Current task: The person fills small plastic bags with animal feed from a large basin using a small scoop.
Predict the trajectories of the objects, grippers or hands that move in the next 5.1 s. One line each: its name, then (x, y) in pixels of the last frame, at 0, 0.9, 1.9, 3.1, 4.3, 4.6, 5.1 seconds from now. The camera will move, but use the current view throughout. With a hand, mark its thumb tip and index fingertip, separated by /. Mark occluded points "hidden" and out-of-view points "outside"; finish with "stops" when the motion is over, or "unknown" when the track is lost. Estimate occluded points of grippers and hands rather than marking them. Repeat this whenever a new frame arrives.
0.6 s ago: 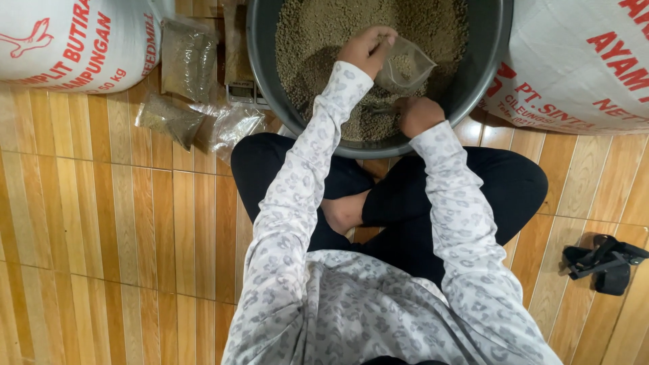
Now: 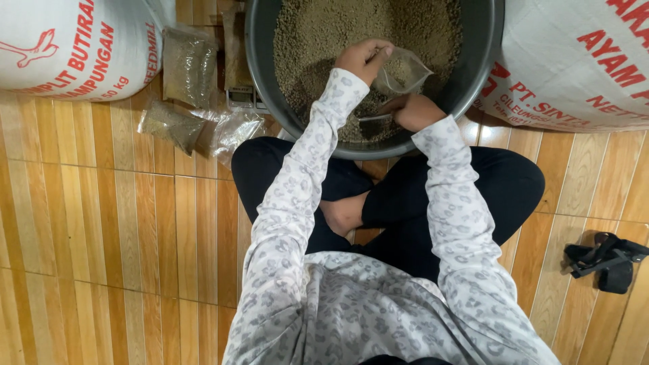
small clear plastic feed bag: (401, 72) (397, 75) (398, 73) (399, 77) (403, 84) (402, 87) (399, 81)
metal spoon scoop: (381, 118) (437, 76) (368, 116) (433, 99) (439, 84) (434, 81) (429, 73)
left hand: (388, 52)/(391, 50) (380, 48)/(384, 40) (385, 48)/(390, 44) (382, 51)/(386, 42) (389, 70)/(393, 72) (380, 72)/(386, 72) (376, 79)/(378, 59)
right hand: (401, 117)/(384, 114) (465, 94)/(461, 81) (382, 121)/(385, 125) (467, 107)/(455, 100) (456, 101)/(453, 92) (443, 92)/(440, 81) (448, 56)/(428, 60)

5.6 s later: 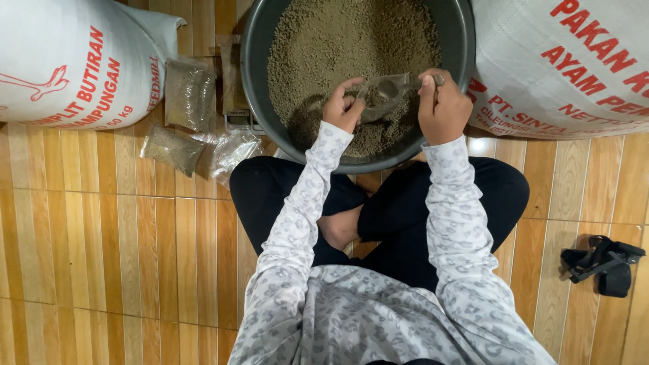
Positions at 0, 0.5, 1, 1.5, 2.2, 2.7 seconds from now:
small clear plastic feed bag: (383, 98) (386, 101) (372, 104) (366, 113) (367, 121) (363, 117)
metal spoon scoop: (408, 86) (408, 88) (400, 96) (419, 63) (383, 67) (381, 57)
left hand: (359, 102)/(361, 82) (359, 104)/(361, 84) (350, 112)/(351, 91) (352, 132)/(348, 106) (352, 125)/(348, 119) (350, 111)/(349, 103)
right hand: (431, 75)/(421, 77) (419, 80)/(416, 81) (405, 98)/(405, 98) (431, 65)/(430, 61) (396, 69)/(396, 66) (410, 50)/(408, 48)

